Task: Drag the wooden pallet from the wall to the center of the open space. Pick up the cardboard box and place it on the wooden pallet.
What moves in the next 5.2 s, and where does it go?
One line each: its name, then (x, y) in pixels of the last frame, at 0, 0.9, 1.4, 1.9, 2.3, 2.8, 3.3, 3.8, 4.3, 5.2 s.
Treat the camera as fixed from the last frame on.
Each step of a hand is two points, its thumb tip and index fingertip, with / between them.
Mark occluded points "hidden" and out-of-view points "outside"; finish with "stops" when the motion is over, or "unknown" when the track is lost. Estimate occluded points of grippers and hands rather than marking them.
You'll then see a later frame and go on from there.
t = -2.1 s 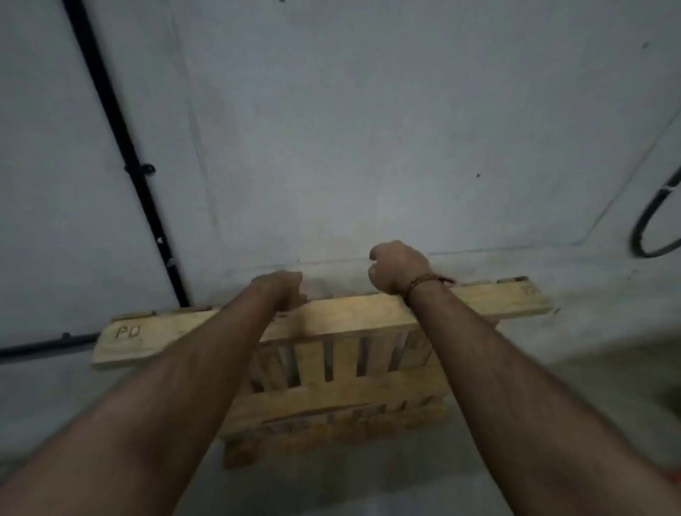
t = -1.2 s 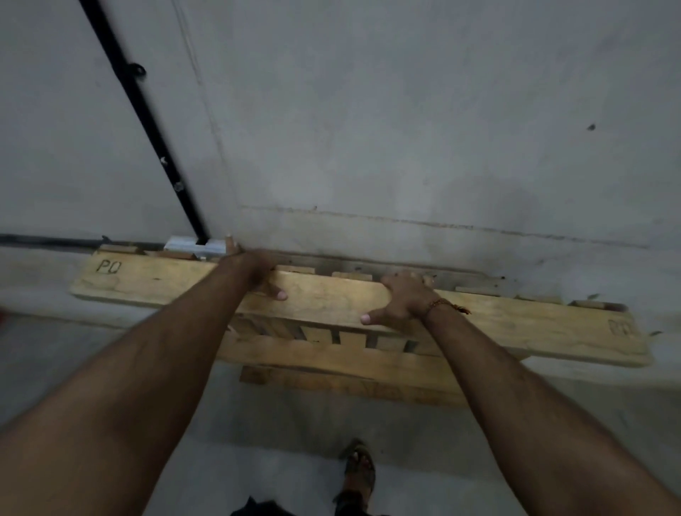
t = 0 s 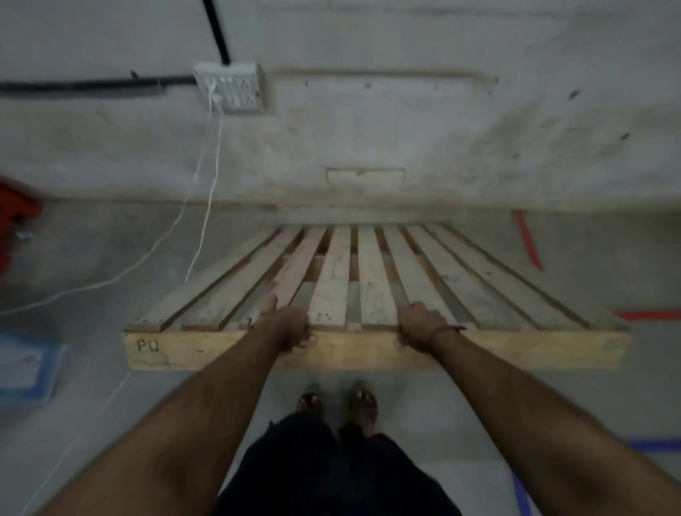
wooden pallet: (362, 287) (322, 430) (321, 459) (327, 457) (330, 444) (323, 437) (335, 428) stops
left hand: (315, 334)/(304, 330) outside outside outside outside outside outside outside outside unknown
right hand: (395, 342)/(404, 318) outside outside outside outside outside outside outside outside unknown

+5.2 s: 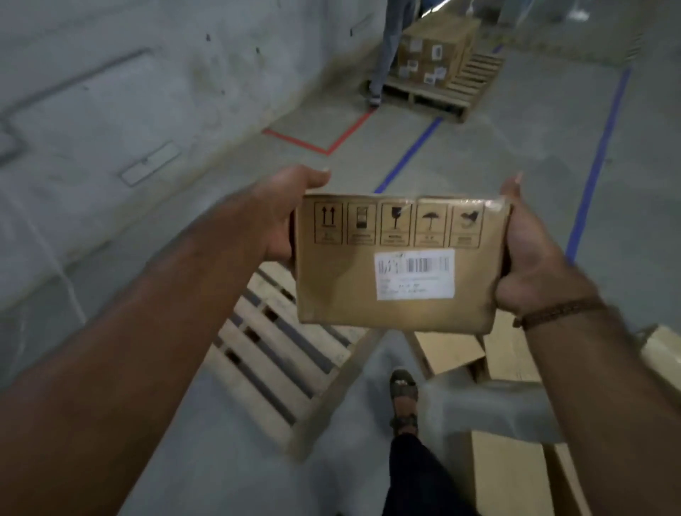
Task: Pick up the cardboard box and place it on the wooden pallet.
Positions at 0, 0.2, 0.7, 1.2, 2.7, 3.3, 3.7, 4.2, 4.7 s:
cardboard box with barcode label: (399, 264) (349, 307) (185, 310) (45, 271) outside outside (68, 177) (167, 252) (192, 276)
left hand: (333, 176)/(341, 208) (255, 209)/(264, 237) (67, 236)/(84, 255) outside outside outside (62, 181)/(75, 188) (156, 238)/(165, 246) (185, 266)/(192, 271)
right hand: (525, 168)/(433, 212) (492, 186)/(391, 243) (256, 151)/(228, 236) (113, 351)/(112, 277) outside/(8, 186) (12, 166)/(27, 181) (78, 187)/(95, 194) (185, 263)/(191, 263) (207, 283)/(214, 285)

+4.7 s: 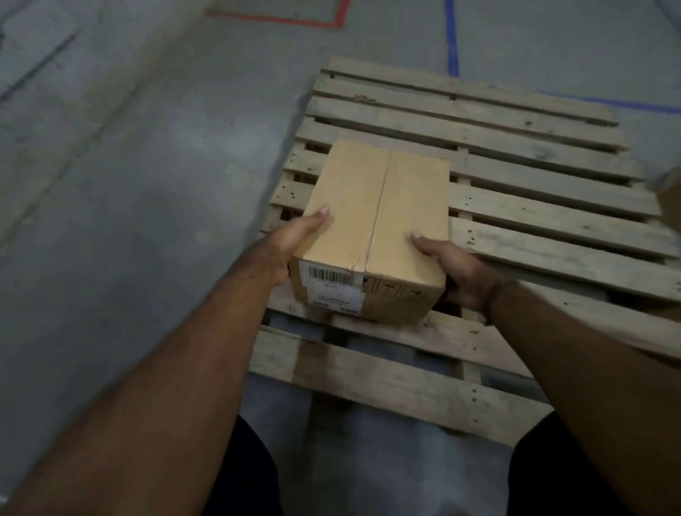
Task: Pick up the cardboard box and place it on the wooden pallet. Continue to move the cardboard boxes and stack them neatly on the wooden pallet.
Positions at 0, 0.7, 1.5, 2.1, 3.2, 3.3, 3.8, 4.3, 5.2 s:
cardboard box with barcode label: (372, 229) (367, 230) (363, 231) (366, 227) (374, 178) stops
left hand: (334, 209)/(331, 227) (339, 231)/(327, 237) (339, 231)/(324, 235) (362, 224)/(350, 212) unknown
right hand: (411, 233)/(404, 241) (401, 244)/(397, 246) (395, 242)/(416, 243) (418, 240)/(419, 227) unknown

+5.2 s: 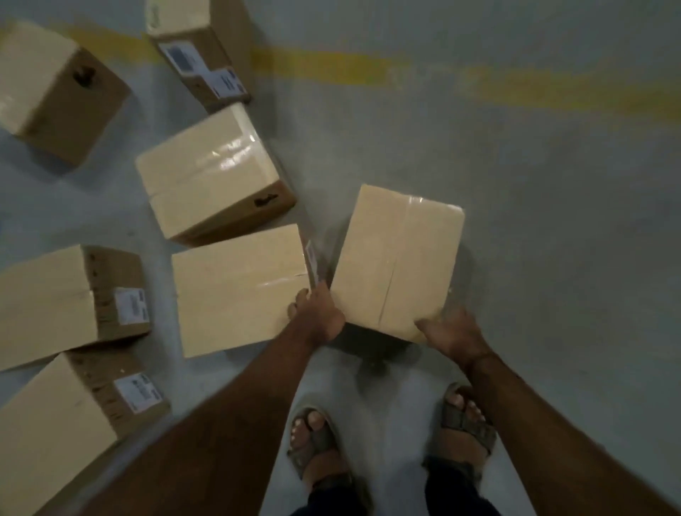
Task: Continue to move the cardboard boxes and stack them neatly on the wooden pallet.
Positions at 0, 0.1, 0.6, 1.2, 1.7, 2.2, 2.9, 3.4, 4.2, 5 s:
cardboard box with two side-by-side labels: (396, 264) (398, 263) (418, 286) hidden hidden hidden hidden hidden hidden outside
left hand: (336, 313)/(326, 284) (336, 316)/(327, 292) (209, 214)/(234, 240) unknown
right hand: (412, 323)/(440, 311) (406, 314)/(422, 310) outside/(556, 135) unknown

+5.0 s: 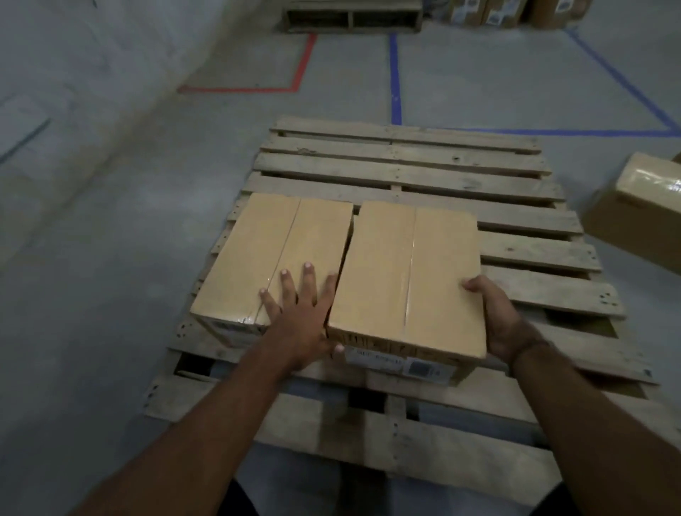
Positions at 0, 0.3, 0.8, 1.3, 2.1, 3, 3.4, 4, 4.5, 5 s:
cardboard box with two side-by-side labels: (410, 287) (407, 286) (406, 287) (406, 289) (407, 290) (403, 291) (401, 292) (412, 266) stops
left hand: (345, 344)/(328, 270) (334, 345)/(342, 276) (331, 351)/(339, 278) (333, 348)/(340, 277) (253, 260)/(212, 251) (264, 276)/(209, 268) (357, 299)/(328, 256) (365, 296)/(336, 261) outside unknown
right hand: (463, 284)/(447, 284) (460, 284)/(444, 286) (462, 286)/(447, 287) (460, 283)/(450, 291) (444, 270)/(447, 273) (439, 269)/(464, 265) (430, 283)/(443, 276) (420, 301)/(420, 287) outside unknown

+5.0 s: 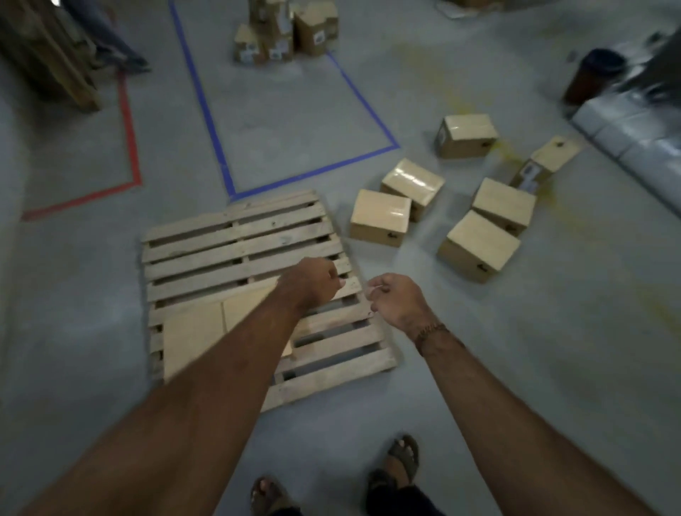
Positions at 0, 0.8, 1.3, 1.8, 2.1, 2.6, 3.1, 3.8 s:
cardboard box with tilted barcode label: (479, 246) (479, 246) (479, 246) (479, 246) (475, 240) (509, 177) (547, 94) (537, 104)
left hand: (346, 280)/(336, 282) (518, 172)/(499, 179) (527, 158)/(516, 162) (477, 223)/(451, 222) (472, 229)/(466, 234) (495, 151)/(497, 155) (543, 51)/(536, 51) (531, 48)/(509, 75)
right hand: (372, 291)/(364, 291) (584, 200)/(576, 201) (571, 185)/(564, 186) (510, 232)/(517, 230) (503, 234)/(504, 235) (553, 149)/(540, 164) (608, 39)/(572, 70) (578, 42)/(564, 79)

